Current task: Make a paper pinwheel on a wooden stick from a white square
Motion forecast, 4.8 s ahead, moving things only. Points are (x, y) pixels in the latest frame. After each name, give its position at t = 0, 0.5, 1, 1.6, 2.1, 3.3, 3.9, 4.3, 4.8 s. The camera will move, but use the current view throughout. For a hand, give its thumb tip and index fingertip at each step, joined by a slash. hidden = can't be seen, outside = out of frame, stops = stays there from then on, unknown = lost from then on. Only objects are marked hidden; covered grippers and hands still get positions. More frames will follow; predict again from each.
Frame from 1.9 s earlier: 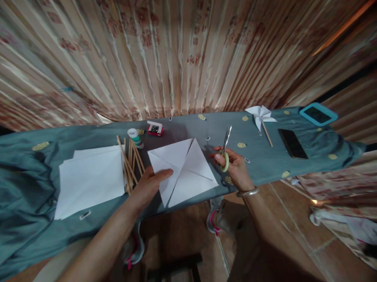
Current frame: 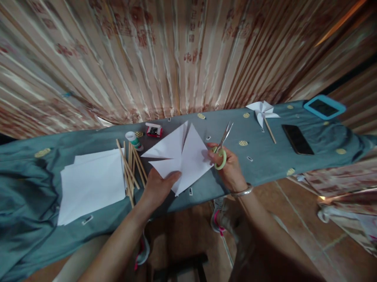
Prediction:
white paper square with diagonal slits: (180, 157) (181, 155) (179, 154) (170, 155) (175, 159) (177, 162) stops
green-handled scissors: (221, 147) (217, 151) (214, 153) (201, 179) (203, 183) stops
left hand: (183, 172)/(175, 164) (180, 171)/(175, 164) (177, 169)/(174, 161) (170, 168)/(168, 161) (172, 170)/(170, 164) (174, 173)/(172, 166) stops
right hand: (207, 154)/(208, 147) (204, 158)/(207, 155) (207, 155)/(205, 158) (201, 197)/(199, 193) (202, 199)/(200, 197) (203, 199)/(206, 198) (204, 200)/(208, 198) (204, 202)/(207, 198) (207, 201)/(209, 198)

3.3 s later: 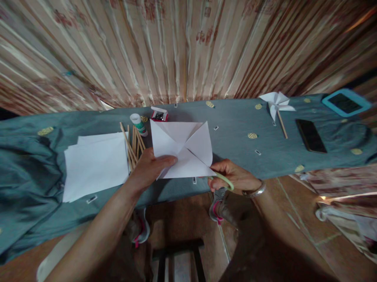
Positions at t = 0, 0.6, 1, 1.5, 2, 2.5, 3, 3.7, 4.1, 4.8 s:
white paper square with diagonal slits: (183, 149) (182, 149) (182, 148) (183, 149) (182, 148) (180, 145) (190, 148) (185, 150) stops
green-handled scissors: (212, 171) (211, 171) (211, 171) (212, 172) (212, 172) (228, 154) (221, 147) (225, 147) stops
green and white glue stick: (140, 125) (140, 125) (140, 125) (140, 125) (140, 125) (140, 125) (140, 125) (140, 125) (140, 122) (163, 146)
left hand: (179, 159)/(177, 153) (179, 160)/(177, 154) (179, 160)/(177, 153) (180, 160)/(177, 154) (178, 160)/(176, 152) (181, 156)/(178, 152) (190, 170)/(186, 161) (133, 151)/(136, 143) (118, 146)/(108, 129) (154, 159)/(157, 153)
right hand: (209, 187)/(211, 187) (210, 188)/(212, 187) (210, 189)/(212, 187) (213, 189)/(214, 186) (211, 189)/(209, 186) (222, 160)/(227, 147) (225, 154)/(224, 148) (158, 150)/(157, 135) (120, 125)/(133, 127) (154, 139)/(159, 145)

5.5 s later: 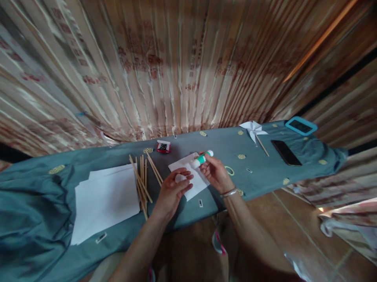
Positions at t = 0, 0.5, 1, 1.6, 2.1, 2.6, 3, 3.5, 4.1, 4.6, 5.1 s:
green and white glue stick: (201, 160) (193, 169) (195, 170) (197, 174) (204, 168) (205, 165) (202, 166) (200, 166) stops
left hand: (192, 180)/(187, 172) (189, 175)/(188, 173) (187, 178)/(185, 171) (191, 182)/(190, 178) (193, 184)/(188, 172) (194, 194)/(198, 191) (196, 200)/(196, 193) stops
right hand: (203, 154)/(201, 155) (199, 162)/(192, 163) (202, 167)/(197, 163) (205, 167)/(199, 165) (211, 163)/(207, 160) (206, 163)/(205, 159) (200, 166)/(199, 163) (198, 169)/(197, 157) (200, 171)/(194, 159) stops

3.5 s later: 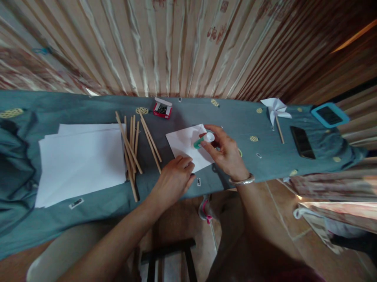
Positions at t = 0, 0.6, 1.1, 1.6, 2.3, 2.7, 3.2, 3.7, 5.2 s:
green and white glue stick: (203, 140) (203, 141) (203, 142) (201, 141) (200, 139) (201, 141) (201, 140) (199, 141) (195, 151)
left hand: (192, 176)/(193, 172) (193, 176)/(193, 171) (193, 176)/(195, 168) (195, 176)/(195, 169) (195, 176)/(195, 169) (195, 175)/(195, 169) (195, 176)/(195, 170) (195, 176)/(196, 170) (182, 162)/(183, 149)
right hand: (202, 144)/(202, 128) (204, 146)/(199, 129) (205, 148)/(197, 133) (203, 146)/(197, 132) (200, 142)/(196, 127) (201, 145)/(197, 135) (200, 145)/(198, 134) (201, 146)/(196, 134) (205, 154)/(206, 145)

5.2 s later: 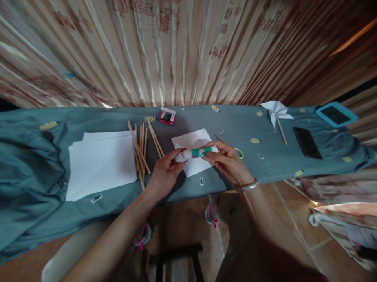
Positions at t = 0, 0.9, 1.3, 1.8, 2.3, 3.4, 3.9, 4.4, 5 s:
white paper square with diagonal slits: (195, 151) (195, 151) (195, 151) (195, 151) (195, 151) (199, 161) stops
green and white glue stick: (197, 153) (191, 172) (192, 153) (168, 152) (160, 155) stops
left hand: (186, 163)/(186, 151) (178, 178)/(188, 169) (170, 170)/(170, 146) (154, 168)/(156, 168) (180, 174)/(186, 163) (195, 174)/(198, 168) (197, 185)/(203, 172) (198, 190)/(205, 176) (203, 193)/(206, 172)
right hand: (206, 154)/(206, 147) (196, 176)/(197, 170) (197, 157)/(198, 153) (169, 162)/(168, 153) (198, 159)/(195, 147) (209, 181)/(203, 181) (208, 175)/(206, 171) (207, 174)/(207, 174) (209, 174)/(207, 174)

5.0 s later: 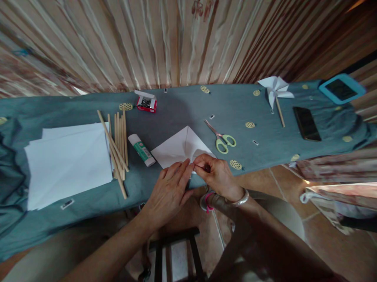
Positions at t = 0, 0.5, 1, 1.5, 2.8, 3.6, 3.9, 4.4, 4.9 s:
white paper square with diagonal slits: (186, 152) (186, 152) (186, 152) (185, 152) (184, 164) stops
left hand: (191, 188)/(193, 165) (191, 185)/(193, 163) (196, 184)/(192, 161) (195, 178)/(193, 157) (174, 181)/(186, 171) (179, 183)/(189, 171) (181, 184)/(188, 166) (166, 175)/(177, 159) (170, 175)/(180, 158)
right hand: (196, 167)/(195, 167) (196, 166)/(194, 167) (195, 166)/(194, 167) (202, 160)/(197, 155) (212, 181)/(202, 162) (202, 168)/(196, 166) (198, 165)/(195, 162) (195, 164)/(192, 161) (193, 164)/(191, 163)

